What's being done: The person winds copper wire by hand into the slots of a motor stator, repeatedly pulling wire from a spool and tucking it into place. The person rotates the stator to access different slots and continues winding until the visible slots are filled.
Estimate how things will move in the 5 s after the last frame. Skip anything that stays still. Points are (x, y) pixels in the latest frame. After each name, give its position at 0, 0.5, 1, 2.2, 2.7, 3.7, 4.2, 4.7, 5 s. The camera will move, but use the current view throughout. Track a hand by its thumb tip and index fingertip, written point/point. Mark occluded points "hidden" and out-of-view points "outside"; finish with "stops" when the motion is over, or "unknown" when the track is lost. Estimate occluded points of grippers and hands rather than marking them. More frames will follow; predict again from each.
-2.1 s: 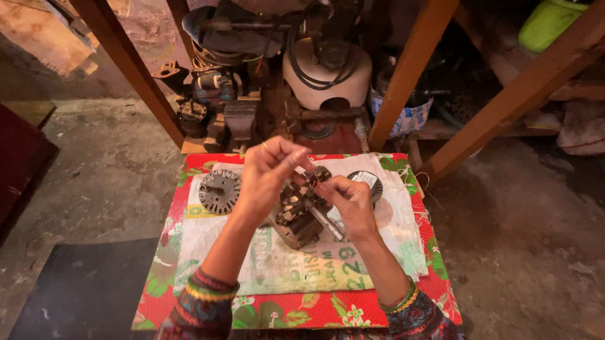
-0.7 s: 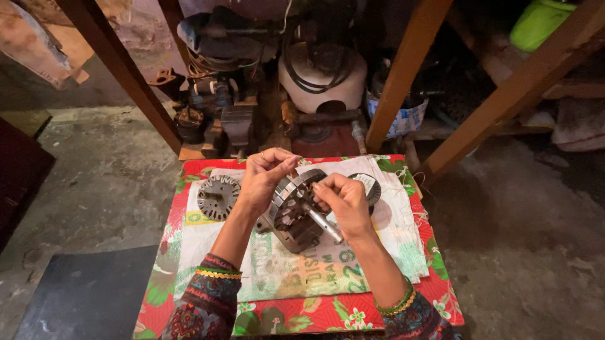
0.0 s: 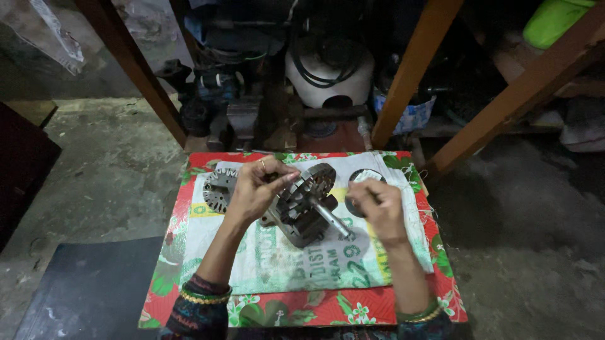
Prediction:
thin copper wire strand: (323, 183) (308, 177) (314, 180) (343, 204) (343, 211) (337, 208) stops
left hand: (294, 175)/(294, 174) (300, 182)/(301, 173) (299, 184)/(303, 173) (296, 174)/(295, 159) (309, 191)/(300, 170) (315, 192)/(309, 183) (311, 193)/(304, 181) (312, 193)/(302, 180) (314, 189)/(300, 177)
right hand: (357, 189)/(354, 198) (392, 188)/(389, 165) (321, 185)/(319, 183) (374, 218)/(373, 218) (370, 228)/(369, 227) (354, 223)/(349, 223) (345, 224)/(339, 222) stops

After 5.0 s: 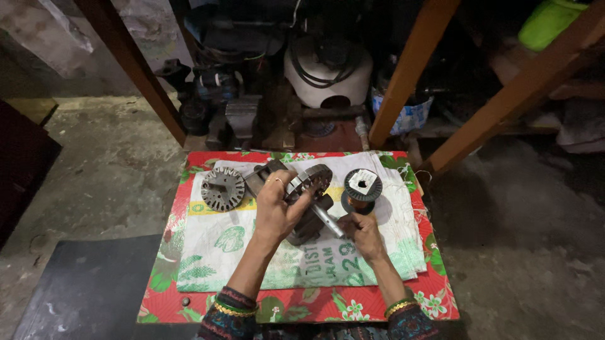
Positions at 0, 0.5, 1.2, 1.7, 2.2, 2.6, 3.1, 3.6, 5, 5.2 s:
thin copper wire strand: (334, 205) (362, 198) (347, 172) (335, 163) (330, 167) (313, 169) (313, 169) (318, 187) (345, 173) (344, 163)
left hand: (310, 189)/(297, 176) (324, 198)/(323, 195) (342, 171)/(345, 163) (342, 158)/(336, 155) (332, 156)/(328, 155) (302, 143)/(294, 146) (308, 149)/(303, 150) (294, 178)/(296, 173) (351, 167)/(345, 160) (352, 159)/(345, 156)
right hand: (339, 221)/(334, 221) (395, 210)/(392, 209) (352, 188)/(355, 182) (324, 171)/(324, 181) (326, 174)/(328, 171) (320, 184)/(325, 188) (318, 185)/(322, 188) (339, 195)/(336, 201) (342, 182)/(350, 179) (330, 169)/(342, 165)

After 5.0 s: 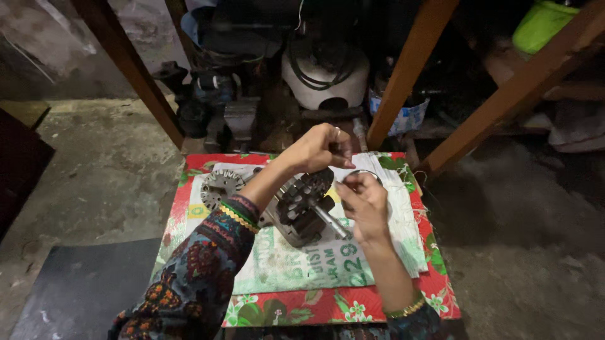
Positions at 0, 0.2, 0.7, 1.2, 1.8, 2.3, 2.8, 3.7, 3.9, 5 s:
thin copper wire strand: (344, 175) (343, 165) (315, 170) (315, 171) (308, 189) (318, 194) (369, 183) (326, 171) (317, 170) (309, 178)
left hand: (350, 168)/(344, 161) (351, 161)/(345, 158) (309, 146)/(303, 146) (310, 150)/(304, 150) (292, 182)/(290, 180) (293, 180)/(295, 177) (345, 190)/(349, 184) (330, 149)/(320, 151) (316, 146)/(307, 149) (299, 160)/(296, 160)
right hand: (341, 183)/(349, 180) (330, 171)/(341, 166) (321, 187)/(328, 190) (320, 186)/(325, 191) (327, 199)/(332, 209) (340, 207)/(346, 217) (384, 184)/(390, 193) (322, 185)/(327, 190) (319, 185)/(323, 190) (316, 192)/(318, 196)

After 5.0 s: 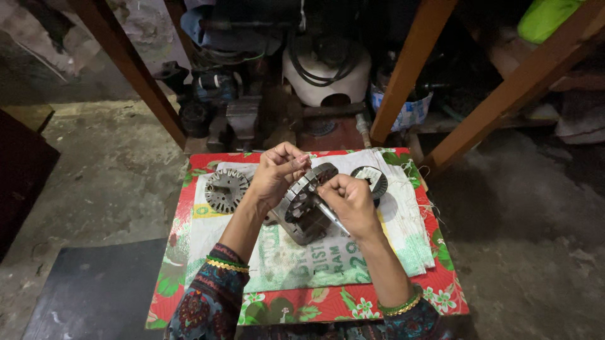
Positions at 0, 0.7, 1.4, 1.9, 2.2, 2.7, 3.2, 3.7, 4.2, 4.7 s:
thin copper wire strand: (313, 176) (318, 167) (312, 177) (315, 190) (326, 179) (356, 178) (336, 184) (315, 190) stops
left hand: (303, 158)/(300, 158) (312, 145)/(307, 147) (299, 174)/(296, 173) (293, 182)/(294, 173) (293, 156)/(293, 151) (340, 177)/(343, 174) (312, 184)/(298, 158) (314, 200)/(309, 179) (313, 198)/(307, 185) (311, 199)/(307, 188)
right hand: (321, 189)/(322, 194) (323, 182)/(327, 189) (327, 185)/(336, 204) (332, 199)/(343, 212) (357, 199)/(366, 209) (368, 187)/(374, 195) (346, 197)/(359, 175) (323, 197)/(323, 188) stops

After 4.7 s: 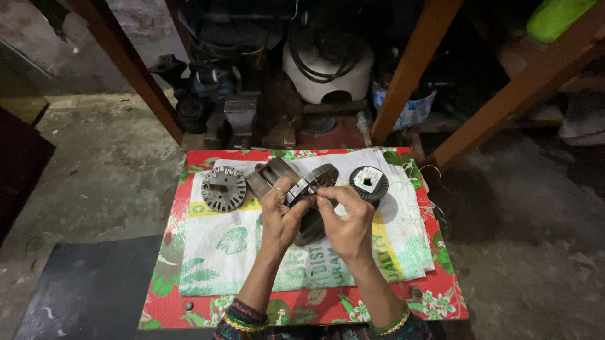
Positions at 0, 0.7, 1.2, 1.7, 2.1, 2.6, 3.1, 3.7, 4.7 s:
thin copper wire strand: (315, 191) (313, 191) (313, 192) (313, 192) (314, 193) (315, 193) (315, 194) (322, 193) (336, 193)
left hand: (310, 198)/(305, 187) (303, 196)/(300, 175) (305, 195)/(302, 179) (306, 197)/(299, 179) (309, 200)/(300, 179) (308, 199)/(300, 181) (310, 195)/(304, 185) (308, 189)/(297, 165) (316, 186)/(308, 172)
right hand: (322, 197)/(322, 190) (318, 196)/(318, 190) (317, 198)/(319, 189) (317, 199)/(319, 189) (318, 199)/(320, 189) (320, 198)/(320, 189) (320, 197)/(320, 192) (326, 194)/(330, 194) (347, 197)/(348, 201)

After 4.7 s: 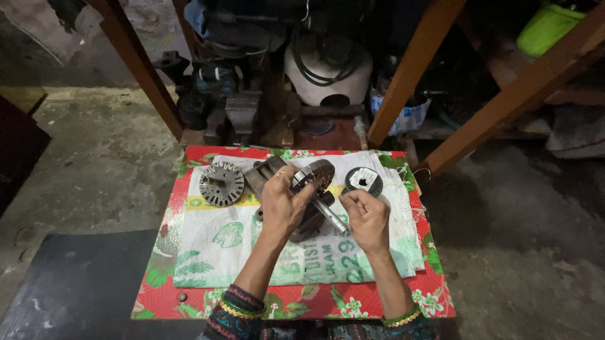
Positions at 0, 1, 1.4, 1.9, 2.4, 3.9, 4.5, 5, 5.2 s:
thin copper wire strand: (332, 194) (312, 152) (298, 152) (291, 157) (269, 159) (307, 188) (316, 190) (332, 205) (333, 204)
left hand: (313, 185)/(305, 171) (312, 185)/(302, 171) (314, 187)/(301, 174) (313, 187)/(299, 177) (311, 189)/(294, 171) (290, 182)/(294, 177) (290, 172)/(296, 172) (306, 184)/(294, 164) (311, 189)/(299, 161)
right hand: (342, 198)/(343, 201) (313, 143)/(322, 146) (303, 147)/(309, 147) (292, 153)/(298, 150) (271, 154)/(276, 150) (321, 195)/(318, 195) (341, 209)/(340, 207) (351, 219)/(345, 214) (353, 219)/(348, 214)

